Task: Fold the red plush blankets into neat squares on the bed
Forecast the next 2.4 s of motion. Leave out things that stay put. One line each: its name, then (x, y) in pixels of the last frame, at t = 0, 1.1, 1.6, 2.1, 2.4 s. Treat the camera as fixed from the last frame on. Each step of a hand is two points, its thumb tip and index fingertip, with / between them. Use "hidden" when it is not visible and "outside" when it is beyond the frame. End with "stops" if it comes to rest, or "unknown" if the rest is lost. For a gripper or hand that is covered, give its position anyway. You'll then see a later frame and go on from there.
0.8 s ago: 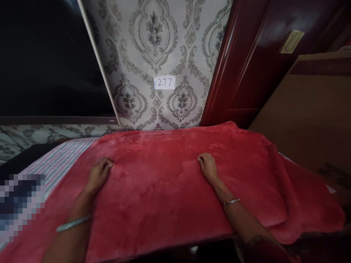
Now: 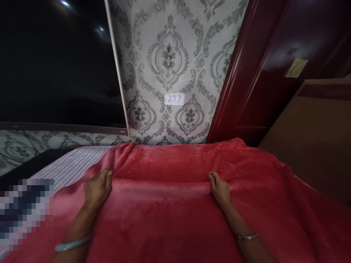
red plush blanket: (175, 201) (193, 208) (193, 210) (193, 217) (196, 213)
left hand: (109, 173)/(109, 175) (107, 238)/(103, 239) (72, 217)/(61, 226) (25, 225)/(27, 228) (60, 244)/(64, 225)
right hand: (210, 176)/(207, 177) (235, 213)/(232, 213) unknown

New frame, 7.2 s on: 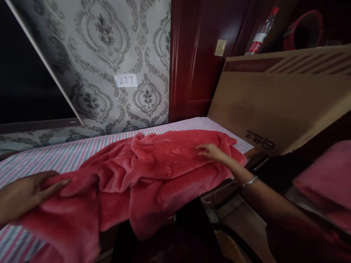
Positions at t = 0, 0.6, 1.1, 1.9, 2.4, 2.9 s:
red plush blanket: (145, 172) (132, 181) (130, 128) (139, 153) (143, 159) (152, 158)
right hand: (201, 152)/(197, 148) (209, 130)/(204, 129) (246, 83)/(242, 83) (187, 116)/(187, 119) (178, 123)/(178, 126) unknown

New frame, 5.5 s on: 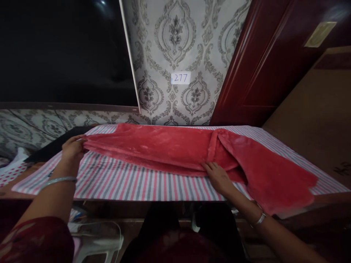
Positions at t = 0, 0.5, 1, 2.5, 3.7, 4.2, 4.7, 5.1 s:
red plush blanket: (195, 150) (194, 139) (193, 125) (191, 157) (189, 158) (186, 157) (176, 156) (159, 158)

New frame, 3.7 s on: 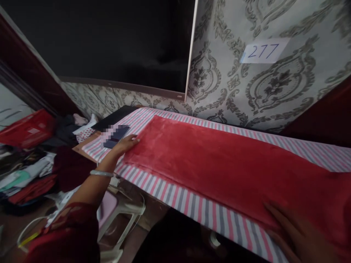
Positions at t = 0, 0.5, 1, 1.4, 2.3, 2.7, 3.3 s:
red plush blanket: (236, 169) (241, 174) (226, 167) (197, 159) (163, 154) (165, 156) (203, 157)
left hand: (140, 139)/(138, 137) (135, 146)/(134, 138) (129, 148)/(126, 146) (125, 153)/(120, 147) (111, 155)/(107, 150) (112, 156)/(107, 150) (113, 154)/(109, 147)

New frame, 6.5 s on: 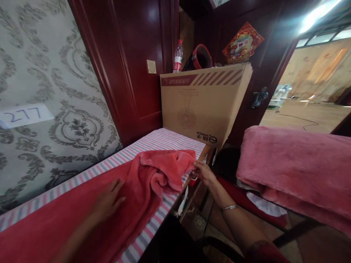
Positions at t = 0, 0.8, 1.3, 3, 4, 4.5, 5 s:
red plush blanket: (99, 212) (95, 210) (95, 214) (92, 221) (72, 248) (67, 249) (72, 232)
left hand: (123, 195)/(124, 183) (128, 193)/(128, 181) (129, 193)/(129, 182) (83, 169)/(81, 167) (79, 185)/(78, 184) (69, 178)/(66, 177) (36, 146)/(32, 145)
right hand: (191, 162)/(194, 162) (145, 183)/(137, 172) (171, 153)/(168, 142) (157, 144)/(157, 141) (179, 178)/(179, 176) (171, 179)/(166, 180) (181, 143)/(181, 139)

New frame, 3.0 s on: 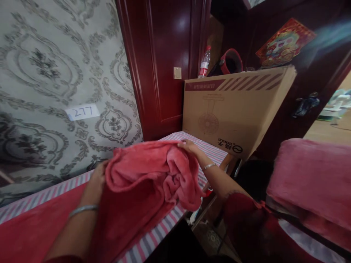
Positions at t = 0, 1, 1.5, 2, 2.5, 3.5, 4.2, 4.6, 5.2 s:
red plush blanket: (121, 201) (105, 217) (103, 217) (107, 205) (111, 214) (73, 237) (80, 229) (122, 214) (145, 195)
left hand: (118, 156)/(117, 154) (112, 169)/(112, 168) (108, 162)/(106, 161) (90, 134)/(88, 132) unknown
right hand: (178, 144)/(178, 141) (198, 180)/(197, 179) (189, 180)/(184, 180) (202, 146)/(201, 142) (205, 170)/(204, 161) (158, 176)/(160, 173) (165, 181)/(169, 174) (180, 185)/(177, 179) (196, 192)/(191, 188)

